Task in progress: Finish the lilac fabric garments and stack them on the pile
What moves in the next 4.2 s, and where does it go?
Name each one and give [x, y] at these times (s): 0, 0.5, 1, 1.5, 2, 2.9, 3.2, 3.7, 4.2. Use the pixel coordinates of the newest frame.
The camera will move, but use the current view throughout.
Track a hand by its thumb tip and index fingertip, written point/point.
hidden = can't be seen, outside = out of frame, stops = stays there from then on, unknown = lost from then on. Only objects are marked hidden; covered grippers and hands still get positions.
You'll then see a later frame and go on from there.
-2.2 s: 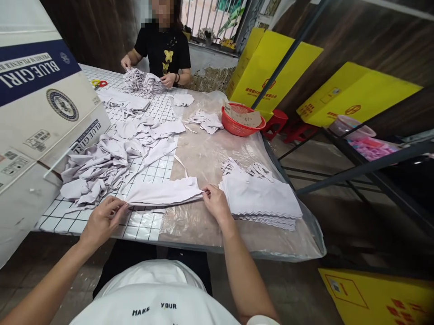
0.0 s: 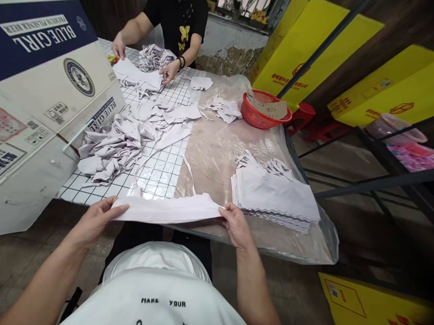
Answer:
lilac camisole with straps and scalloped hem: [168, 209] [205, 164] [173, 173] [182, 182] [188, 172] [195, 170] [193, 153] [183, 182] [177, 183]
left hand: [130, 205]/[117, 209] [165, 110]/[161, 113] [181, 207]/[177, 205] [171, 214]/[169, 212] [149, 169]/[146, 175] [161, 179]/[164, 180] [148, 145]/[150, 144] [145, 182]/[143, 184] [195, 182]/[199, 178]
right hand: [219, 206]/[225, 212] [235, 204]/[238, 207] [208, 159]/[209, 163] [216, 160]/[215, 162] [229, 147]/[235, 148] [226, 150]/[226, 146] [231, 140]/[232, 140] [228, 194]/[226, 197] [215, 179]/[214, 181]

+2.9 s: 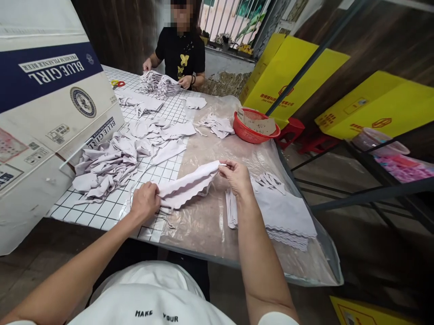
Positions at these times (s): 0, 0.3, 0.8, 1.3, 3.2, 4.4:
lilac camisole with straps and scalloped hem: [188, 185] [186, 168] [176, 198] [171, 198] [170, 198] [168, 204]
left hand: [155, 194]/[158, 195] [142, 161]/[144, 161] [137, 199]/[136, 200] [189, 197]/[193, 193] [186, 218]/[192, 219] [136, 199]/[144, 202]
right hand: [217, 165]/[217, 162] [221, 156]/[222, 156] [220, 209]/[219, 213] [209, 193]/[207, 195] [202, 183]/[204, 188] [165, 196]/[166, 202]

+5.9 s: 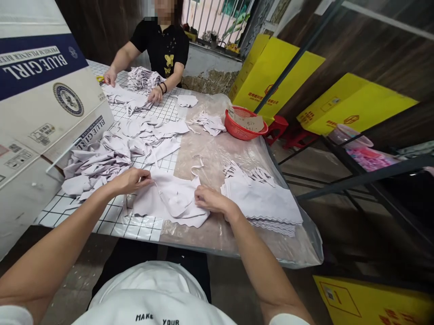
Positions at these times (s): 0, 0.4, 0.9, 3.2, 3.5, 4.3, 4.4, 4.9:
lilac camisole with straps and scalloped hem: [170, 199] [166, 196] [169, 194] [185, 194] [182, 193] [186, 192] [184, 194] [183, 195]
left hand: [154, 181]/[146, 185] [156, 177]/[145, 180] [140, 179]/[133, 180] [147, 189]/[150, 191] [157, 201]/[162, 195] [155, 188]/[154, 189] [140, 187]/[139, 182] [157, 181]/[154, 181]
right hand: [198, 202]/[198, 203] [184, 210]/[187, 207] [213, 197]/[214, 196] [218, 202]/[221, 207] [210, 211]/[206, 210] [196, 203]/[198, 206] [197, 204]/[198, 206] [200, 191]/[201, 194]

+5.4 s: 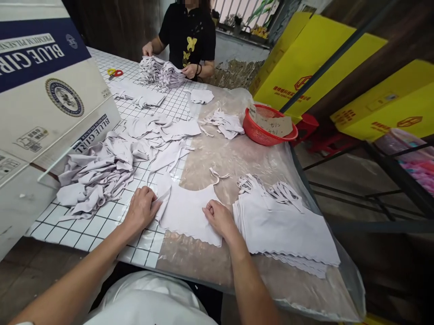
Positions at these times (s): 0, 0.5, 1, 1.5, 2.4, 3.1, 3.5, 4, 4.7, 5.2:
lilac camisole with straps and scalloped hem: [186, 212] [180, 208] [178, 204] [176, 203] [175, 202] [173, 202] [174, 203] [176, 203] [180, 206] [176, 209]
left hand: [160, 198]/[155, 200] [191, 210]/[197, 205] [211, 219]/[219, 203] [211, 218]/[220, 204] [209, 217]/[214, 209] [211, 217]/[220, 208] [211, 217]/[220, 209] [213, 190]/[213, 193] [207, 187]/[205, 192] [199, 202]/[198, 200]
right hand: [205, 207]/[208, 212] [216, 188]/[215, 194] [212, 185]/[206, 179] [220, 198]/[221, 196] [207, 201]/[211, 208] [236, 223]/[232, 223] [236, 192]/[238, 189] [213, 184]/[217, 181] [208, 186]/[208, 188] [205, 193]/[205, 196]

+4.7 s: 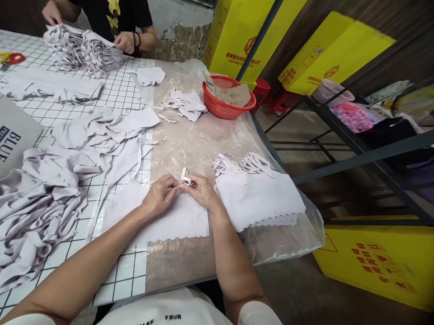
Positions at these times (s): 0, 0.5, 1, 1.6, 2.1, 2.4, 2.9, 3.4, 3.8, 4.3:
left hand: [178, 186]/[178, 191] [176, 202]/[174, 200] [178, 201]/[176, 198] [178, 200]/[178, 204] [178, 200]/[177, 205] [178, 200]/[178, 204] [181, 200]/[179, 203] [190, 214]/[194, 201] [197, 227]/[200, 203] [185, 214]/[190, 201]
right hand: [179, 185]/[181, 186] [179, 192]/[180, 194] [179, 192]/[182, 196] [178, 194]/[181, 198] [180, 196]/[181, 199] [180, 197]/[182, 201] [182, 173]/[183, 179] [181, 155]/[181, 165] [178, 160]/[180, 159] [180, 140]/[179, 146]

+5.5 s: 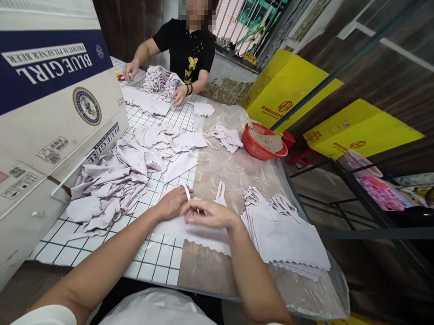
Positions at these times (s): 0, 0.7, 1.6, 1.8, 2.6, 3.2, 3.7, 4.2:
right hand: [185, 218]/[179, 215] [194, 205]/[196, 215] [203, 230]/[201, 229] [205, 235]/[201, 234] [194, 193]/[192, 191] [190, 197]/[189, 197] stops

